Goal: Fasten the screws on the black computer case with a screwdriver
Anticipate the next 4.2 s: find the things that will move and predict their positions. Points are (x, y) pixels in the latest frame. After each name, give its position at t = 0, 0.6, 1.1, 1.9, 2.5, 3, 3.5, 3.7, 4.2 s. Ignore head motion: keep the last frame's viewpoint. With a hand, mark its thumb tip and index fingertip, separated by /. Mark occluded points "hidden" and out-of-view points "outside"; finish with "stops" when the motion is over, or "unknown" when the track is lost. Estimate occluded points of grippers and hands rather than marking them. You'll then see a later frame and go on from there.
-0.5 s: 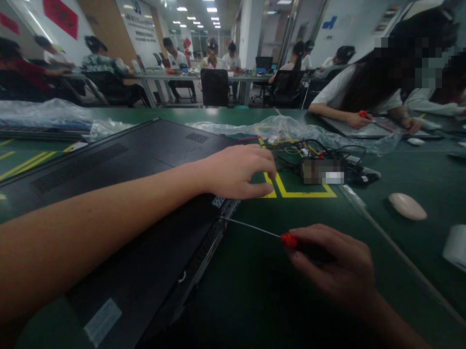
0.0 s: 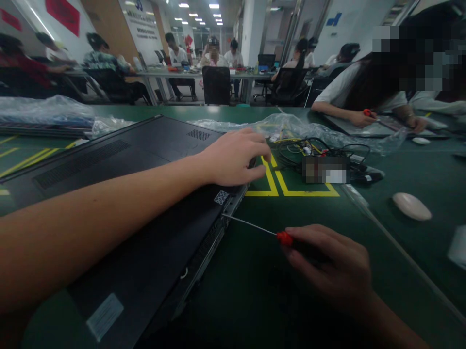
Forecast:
left hand: (263, 167)/(266, 164) (254, 156)/(253, 152) stops
right hand: (288, 242)/(283, 234) (289, 245)/(290, 241) (287, 244)/(288, 236) (285, 244)/(287, 242) (284, 246)/(286, 242) (282, 246)/(284, 239) (285, 240)/(281, 230) (284, 243)/(282, 232) (284, 242)/(285, 238)

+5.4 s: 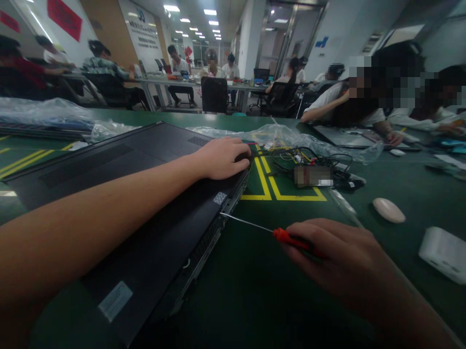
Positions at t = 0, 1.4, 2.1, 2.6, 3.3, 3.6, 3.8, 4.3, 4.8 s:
right hand: (292, 241)/(286, 240) (292, 240)/(286, 238) (281, 243)/(278, 238) (280, 241)/(278, 235) (280, 243)/(276, 238) (278, 242)/(277, 237) (277, 242)/(275, 238) (276, 242)/(274, 236) (275, 243)/(272, 234)

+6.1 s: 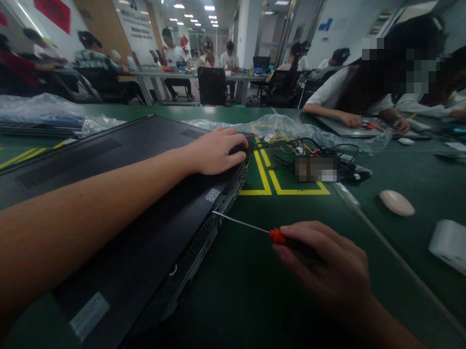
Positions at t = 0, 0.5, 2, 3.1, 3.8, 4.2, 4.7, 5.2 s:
red and black screwdriver: (277, 236) (280, 233) (275, 225) (277, 228) (281, 216) (282, 221) (280, 213) (281, 225)
right hand: (282, 239)/(279, 234) (289, 235)/(283, 233) (287, 232)/(279, 239) (284, 225)/(281, 228) (279, 218)/(281, 216) (292, 221)/(288, 227) (292, 213)/(285, 221) (291, 227)/(285, 230)

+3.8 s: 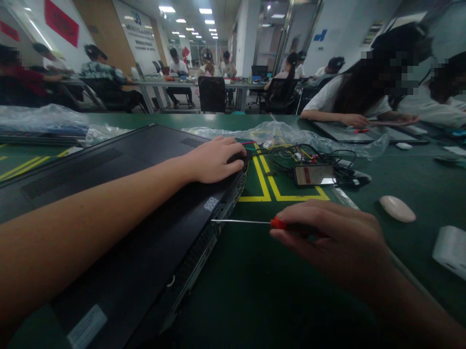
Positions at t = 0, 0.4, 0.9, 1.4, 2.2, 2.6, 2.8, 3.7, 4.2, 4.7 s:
red and black screwdriver: (277, 224) (278, 229) (276, 221) (277, 233) (276, 236) (276, 240) stops
right hand: (276, 226)/(277, 225) (288, 229)/(283, 235) (288, 222)/(281, 230) (287, 235)/(281, 239) (281, 238)/(272, 235) (285, 243)/(275, 245) (283, 242)/(273, 243) (280, 248)/(277, 248) (280, 246)/(276, 245) (277, 247)/(275, 239)

